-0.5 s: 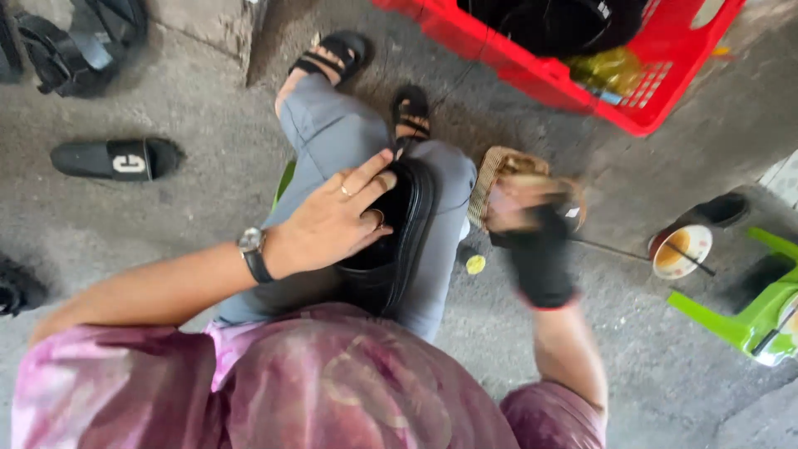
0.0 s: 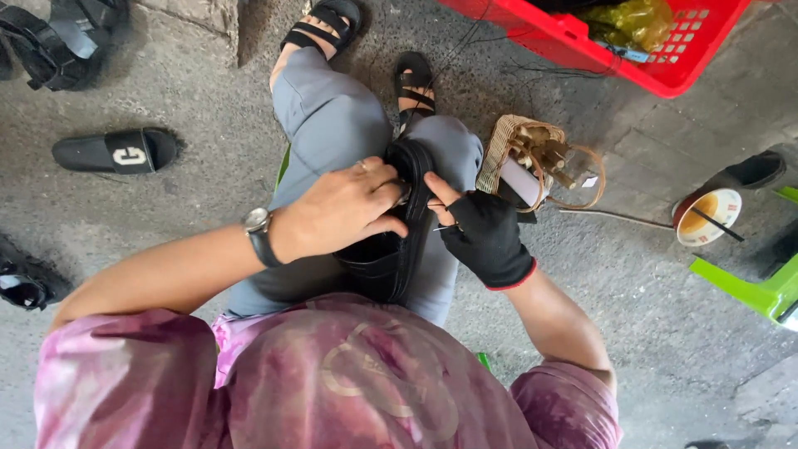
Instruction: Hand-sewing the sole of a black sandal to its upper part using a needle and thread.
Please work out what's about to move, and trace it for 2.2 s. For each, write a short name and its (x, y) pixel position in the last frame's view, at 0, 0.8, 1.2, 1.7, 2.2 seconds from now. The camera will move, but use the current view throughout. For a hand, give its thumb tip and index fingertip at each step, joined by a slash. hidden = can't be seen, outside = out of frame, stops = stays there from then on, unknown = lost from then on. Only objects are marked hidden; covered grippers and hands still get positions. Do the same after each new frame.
black thread: hidden (342, 131) (310, 121) (309, 116) (306, 123)
left hand: (410, 228)/(384, 200) (170, 122)/(121, 106) (396, 235)/(364, 192) (412, 224)/(388, 182) (416, 234)/(382, 218)
right hand: (432, 203)/(430, 185) (465, 226)/(451, 206) (467, 216)/(426, 193) (443, 217)/(413, 185) (435, 217)/(432, 182)

